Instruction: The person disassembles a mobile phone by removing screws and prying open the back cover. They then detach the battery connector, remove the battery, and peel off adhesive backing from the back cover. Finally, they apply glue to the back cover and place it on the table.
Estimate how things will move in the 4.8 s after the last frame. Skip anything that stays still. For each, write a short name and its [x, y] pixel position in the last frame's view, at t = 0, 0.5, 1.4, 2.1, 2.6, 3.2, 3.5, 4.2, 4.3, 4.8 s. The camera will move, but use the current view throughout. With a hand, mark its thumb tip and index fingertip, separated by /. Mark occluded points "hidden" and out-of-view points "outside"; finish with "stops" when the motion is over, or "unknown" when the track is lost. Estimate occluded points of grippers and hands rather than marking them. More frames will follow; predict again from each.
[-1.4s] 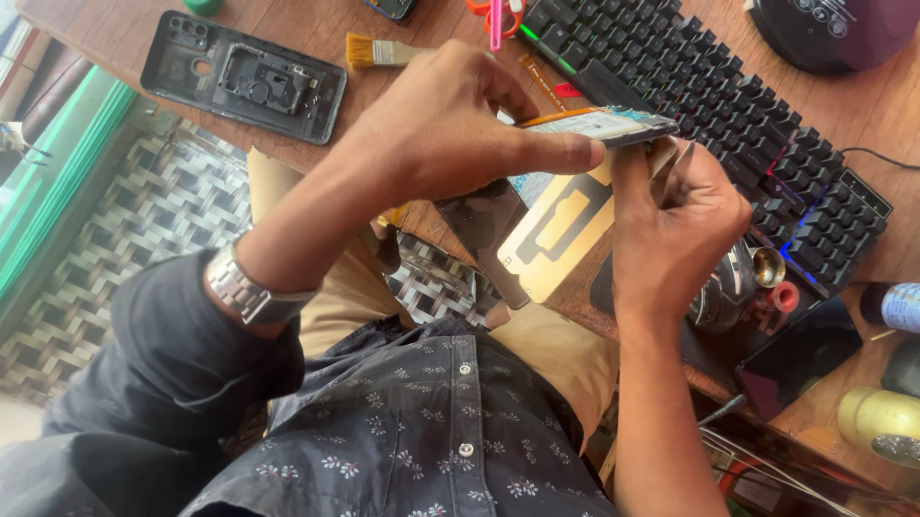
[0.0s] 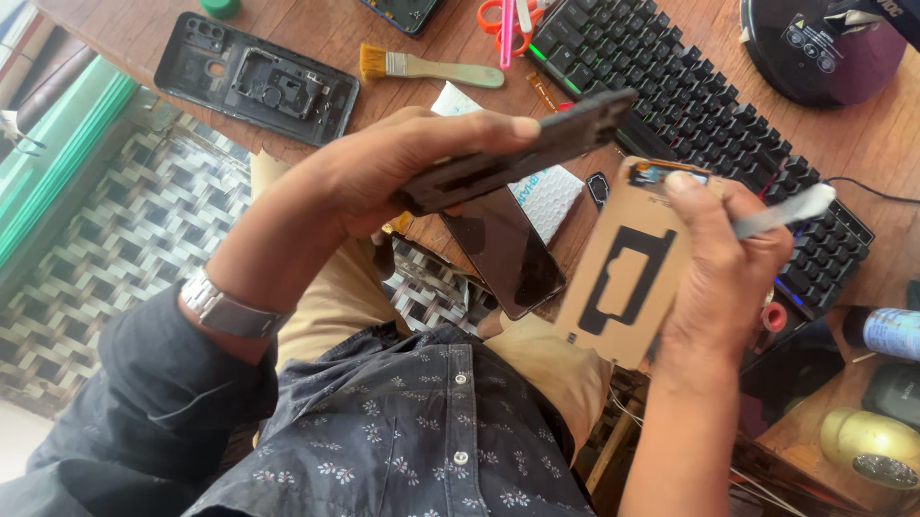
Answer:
phone chassis with exposed battery: [520, 151] [495, 121] [492, 141] [479, 122] stops
copper-backed phone display panel: [632, 266] [619, 271] [583, 272] [612, 263] [621, 248] [621, 230] [542, 247] [521, 242] [519, 243] [512, 237]
black glossy phone screen: [503, 251] [503, 251] [503, 251] [515, 255] [512, 254] [505, 251] [459, 247] [484, 192] [486, 192] [523, 201]
flat metal pry tool: [781, 213] [757, 238] [725, 281] [742, 340] [723, 339] [723, 326] [675, 288] [650, 272] [658, 273] [603, 278]
left hand: [515, 131]/[509, 186] [460, 143]/[452, 147] [474, 188]/[499, 92] [479, 230]/[435, 204] [425, 221]/[423, 218] [442, 210]/[432, 201] [451, 222]/[448, 212] [464, 215]/[467, 188] [466, 215]/[468, 191] [475, 204]/[476, 182]
right hand: [682, 180]/[675, 193] [680, 209]/[670, 213] [659, 247]/[654, 252] [678, 301]/[677, 298] [679, 300]/[685, 293] [682, 287]/[686, 287] [612, 276]/[607, 263] [583, 273]/[588, 260] [578, 280]/[587, 262] [535, 313]/[586, 226]

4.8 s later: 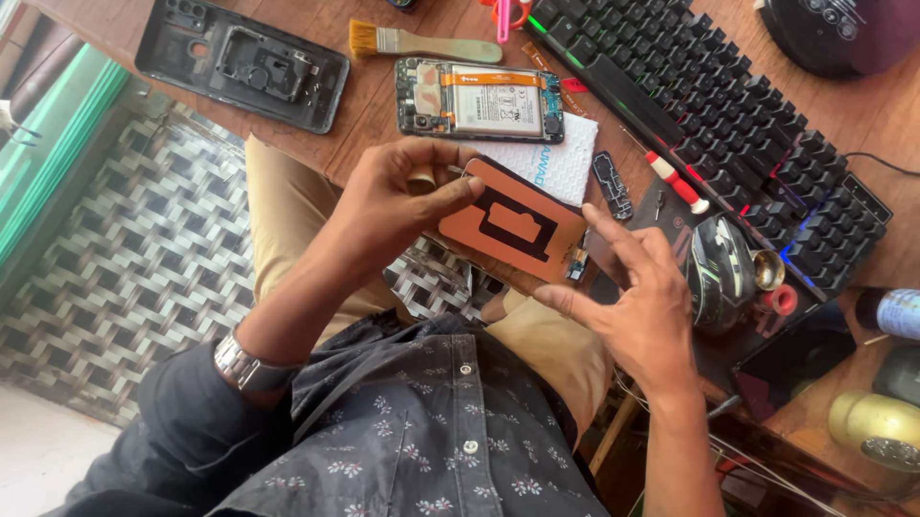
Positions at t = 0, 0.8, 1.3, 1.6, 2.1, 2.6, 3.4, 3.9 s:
copper-backed phone display panel: [515, 221] [531, 216] [489, 162] [417, 118] outside outside outside outside
flat metal pry tool: [609, 261] [602, 281] [584, 229] [572, 192] [508, 9] hidden hidden [562, 245]
left hand: [476, 187]/[477, 164] [454, 136]/[495, 158] [422, 130]/[446, 145] [333, 52]/[362, 68] [295, 11]/[326, 18] [269, 14]/[297, 14] [469, 172]/[496, 127] [531, 241]/[529, 178]
right hand: [539, 298]/[592, 208] [541, 290]/[594, 226] [493, 252]/[545, 190] [495, 184]/[486, 172] [437, 1]/[446, 2] outside [571, 159]/[575, 167] [552, 266]/[570, 215]

